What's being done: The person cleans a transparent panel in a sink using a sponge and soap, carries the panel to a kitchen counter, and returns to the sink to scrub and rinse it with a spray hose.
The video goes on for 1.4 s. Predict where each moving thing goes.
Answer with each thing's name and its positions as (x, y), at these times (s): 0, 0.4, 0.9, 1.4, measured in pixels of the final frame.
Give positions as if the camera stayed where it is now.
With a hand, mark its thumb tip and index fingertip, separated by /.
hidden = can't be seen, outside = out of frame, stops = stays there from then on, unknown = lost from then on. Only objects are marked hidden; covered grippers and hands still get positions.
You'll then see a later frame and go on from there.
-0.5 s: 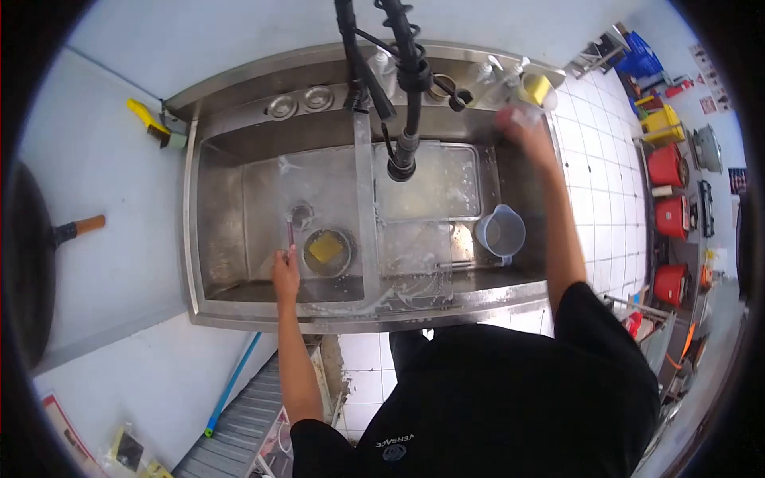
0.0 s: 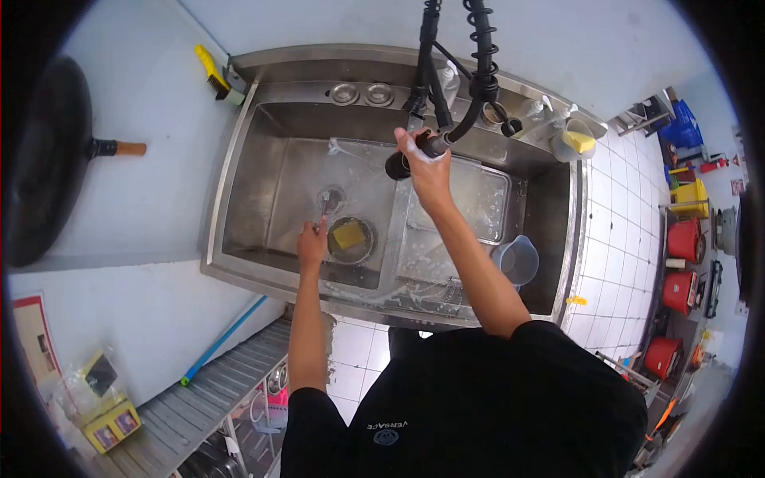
transparent panel: (392, 225) (394, 224) (397, 225) (420, 219)
black spray hose nozzle: (414, 155) (406, 154) (458, 165) (451, 173)
left hand: (325, 219)/(316, 230) (328, 208)/(331, 215) (335, 204)/(340, 208) (404, 210)/(400, 206)
right hand: (399, 133)/(405, 146) (384, 144)/(390, 137) (445, 163)/(449, 158) (452, 174)/(457, 162)

